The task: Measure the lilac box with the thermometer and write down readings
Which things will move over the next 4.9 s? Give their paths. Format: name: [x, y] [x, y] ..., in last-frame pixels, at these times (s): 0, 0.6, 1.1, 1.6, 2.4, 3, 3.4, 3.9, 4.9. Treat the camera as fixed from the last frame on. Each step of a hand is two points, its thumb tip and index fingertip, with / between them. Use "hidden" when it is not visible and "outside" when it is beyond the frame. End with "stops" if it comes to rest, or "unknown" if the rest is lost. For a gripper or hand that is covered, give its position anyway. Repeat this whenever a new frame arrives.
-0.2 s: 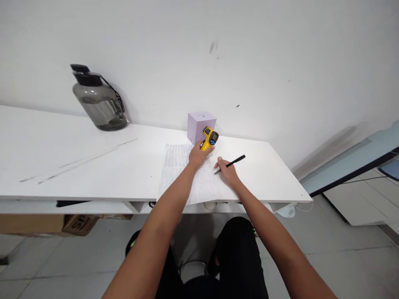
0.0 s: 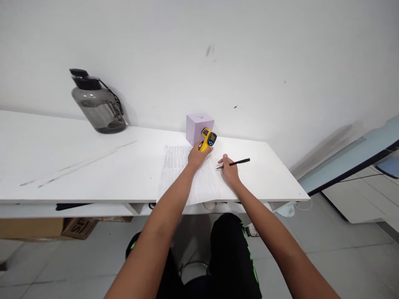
yellow infrared thermometer: [208, 139] [207, 139] [206, 141] [206, 141] [209, 142] [208, 142] [208, 142] [206, 141] [199, 139]
black pen: [234, 164] [225, 164] [221, 164] [217, 166] [218, 166] [218, 166] [218, 165] [217, 166] [218, 162]
right hand: [223, 154]/[218, 164] [220, 153]/[218, 158] [216, 150]/[212, 146] [212, 152]/[209, 145] [214, 152]/[210, 147] [214, 152]/[210, 147] [214, 152]/[210, 146] [212, 153]/[208, 146] [215, 151]/[214, 147]

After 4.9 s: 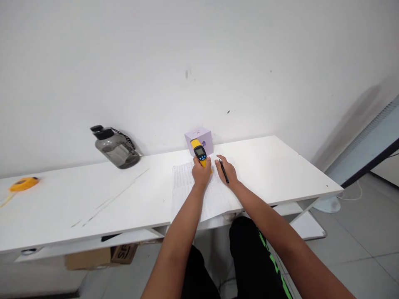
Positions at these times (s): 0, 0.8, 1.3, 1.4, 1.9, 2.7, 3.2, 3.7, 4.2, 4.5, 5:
black pen: [223, 170] [220, 168] [229, 158] [229, 157] [225, 154] [225, 155] [244, 188] [239, 181] stops
right hand: [217, 160]/[216, 156] [223, 162]/[224, 155] [229, 161]/[239, 150] [229, 160]/[237, 150] [227, 163]/[224, 155] [229, 157]/[228, 158] [227, 179]/[225, 186] [222, 185]/[226, 194] stops

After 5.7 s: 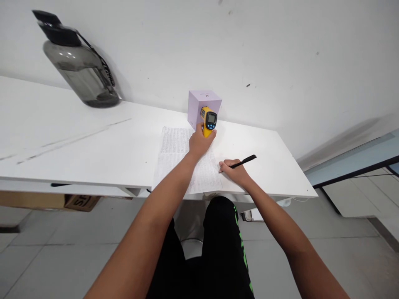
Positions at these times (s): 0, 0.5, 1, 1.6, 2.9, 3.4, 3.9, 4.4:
yellow infrared thermometer: [209, 121] [209, 121] [209, 121] [206, 124] [193, 128] [208, 124] [206, 125] [197, 126]
black pen: [238, 164] [238, 164] [238, 164] [236, 167] [225, 167] stops
left hand: [214, 131]/[206, 126] [214, 131]/[206, 125] [214, 130]/[206, 125] [212, 131]/[204, 126] [203, 138]/[195, 136] [217, 132]/[207, 129] [215, 136]/[206, 131] [213, 140]/[205, 140]
right hand: [220, 163]/[220, 173] [219, 164]/[221, 174] [219, 164]/[220, 174] [219, 160]/[217, 169] [218, 160]/[217, 159] [215, 159]/[215, 155] stops

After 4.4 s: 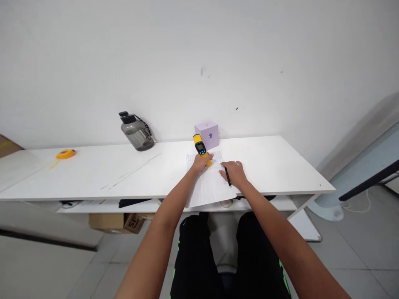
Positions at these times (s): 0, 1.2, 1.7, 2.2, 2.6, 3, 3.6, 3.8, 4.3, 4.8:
yellow infrared thermometer: [201, 147] [217, 141] [215, 141] [214, 141] stops
black pen: [228, 175] [223, 158] [222, 158] [222, 159] [226, 164] [224, 164] [223, 161] stops
left hand: [214, 154]/[210, 155] [220, 147]/[214, 145] [218, 145]/[214, 145] [218, 148]/[213, 144] [217, 151]/[213, 150] stops
right hand: [221, 170]/[221, 164] [215, 151]/[216, 147] [214, 151]/[215, 147] [213, 154]/[214, 150] [222, 158]/[221, 153] [210, 159]/[209, 166] [208, 164]/[213, 170] stops

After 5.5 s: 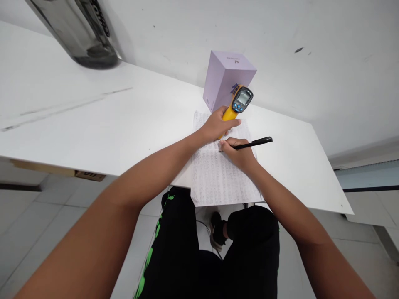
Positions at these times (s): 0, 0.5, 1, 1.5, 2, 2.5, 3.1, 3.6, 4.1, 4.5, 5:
black pen: [247, 145] [247, 144] [247, 144] [247, 144] [247, 146] [247, 145] [248, 145] [248, 145] [248, 144] [249, 145] [337, 237]
right hand: [219, 142]/[222, 153] [220, 141]/[222, 153] [219, 141]/[222, 153] [219, 141]/[222, 153] [219, 141]/[222, 153] [218, 142]/[222, 154] [221, 142]/[223, 153] [220, 140]/[223, 153] [219, 142]/[223, 155] [222, 137]/[220, 151] [242, 175]/[244, 173]

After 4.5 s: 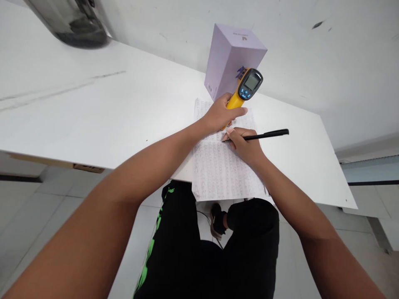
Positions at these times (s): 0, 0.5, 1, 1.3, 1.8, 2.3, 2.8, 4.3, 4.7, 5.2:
black pen: [256, 136] [357, 238] hidden outside [259, 137] [256, 135] stops
right hand: [227, 127]/[224, 142] [248, 169]/[249, 167] [364, 270]/[346, 222] [288, 209]/[266, 194] [227, 141]/[226, 140] [227, 141]/[228, 144] stops

